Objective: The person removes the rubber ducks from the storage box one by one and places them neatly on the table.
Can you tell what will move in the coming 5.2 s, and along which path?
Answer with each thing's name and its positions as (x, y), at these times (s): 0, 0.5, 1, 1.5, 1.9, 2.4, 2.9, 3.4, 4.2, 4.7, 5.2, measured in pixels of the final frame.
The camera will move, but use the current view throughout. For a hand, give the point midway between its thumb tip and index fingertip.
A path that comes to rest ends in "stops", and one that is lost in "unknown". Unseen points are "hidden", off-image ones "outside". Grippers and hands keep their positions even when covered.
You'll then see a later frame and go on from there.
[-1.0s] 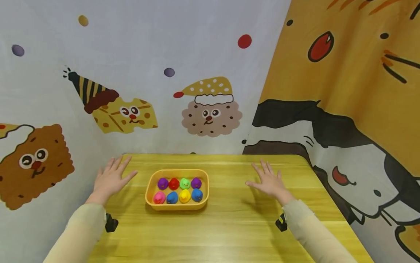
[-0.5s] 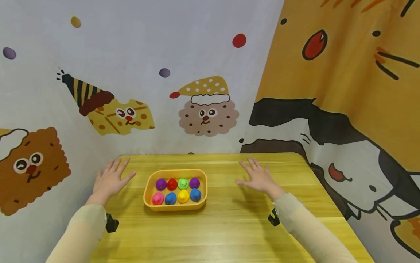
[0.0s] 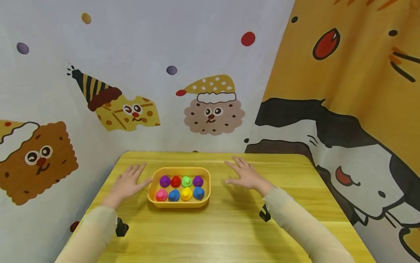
blue rubber duck: (199, 193) (199, 193) (199, 193) (199, 193) (199, 194) (198, 194) (198, 194) (198, 191) (204, 179) (206, 176) (211, 176)
left hand: (148, 171) (156, 185) (158, 189) stops
right hand: (227, 172) (207, 178) (200, 185) (200, 191) (200, 193) (200, 194) (200, 194) (201, 190) (205, 180) (208, 176) (213, 177)

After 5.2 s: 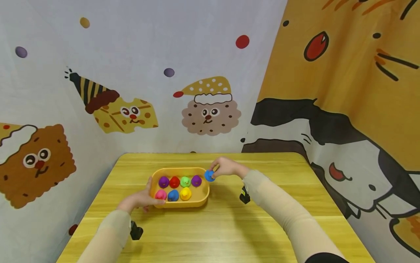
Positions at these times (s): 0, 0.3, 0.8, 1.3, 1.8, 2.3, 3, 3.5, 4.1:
blue rubber duck: (209, 175) (215, 175) (219, 176) (221, 179) (221, 181) stops
right hand: (211, 176) (216, 176) (221, 177) (222, 179) (222, 182) (220, 181) (221, 179) (216, 169) (204, 171)

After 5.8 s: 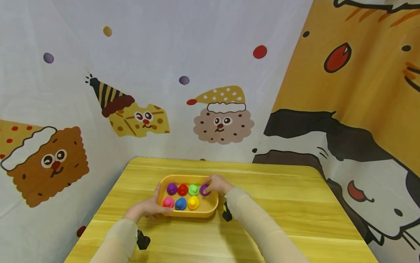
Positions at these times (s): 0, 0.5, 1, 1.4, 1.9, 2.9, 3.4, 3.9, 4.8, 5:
purple rubber duck: (205, 190) (205, 190) (206, 188) (207, 186) (208, 183) (221, 178) (228, 179) (239, 180) (245, 189) (246, 190)
right hand: (204, 190) (205, 191) (206, 189) (208, 187) (210, 184) (221, 179) (229, 180) (239, 181) (246, 189) (247, 190)

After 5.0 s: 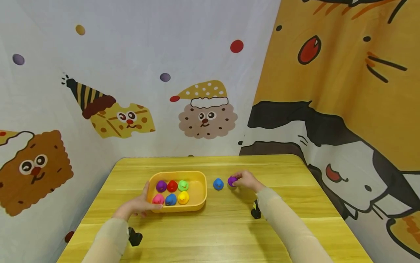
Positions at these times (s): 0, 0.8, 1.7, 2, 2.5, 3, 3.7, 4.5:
right hand: (234, 182) (234, 184) (232, 179) (222, 176) (196, 178) (182, 186) (182, 193) (182, 198)

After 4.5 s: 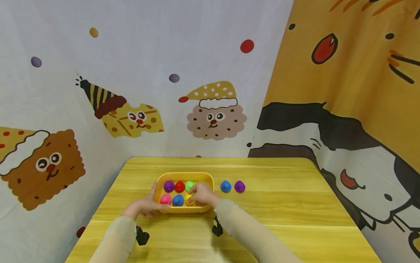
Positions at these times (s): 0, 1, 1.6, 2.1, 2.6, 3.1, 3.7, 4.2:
yellow rubber duck: (190, 199) (188, 196) (188, 191) (193, 188) (200, 185) (212, 182) (231, 178) (245, 177)
right hand: (189, 200) (187, 195) (188, 192) (192, 188) (200, 185) (213, 182) (232, 178) (246, 177)

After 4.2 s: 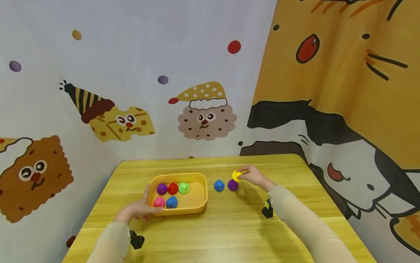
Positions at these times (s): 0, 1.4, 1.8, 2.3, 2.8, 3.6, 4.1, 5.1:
yellow rubber duck: (237, 175) (249, 184) stops
right hand: (238, 176) (250, 184) (249, 184) (237, 174) (211, 172) (189, 180) (185, 186) (184, 190)

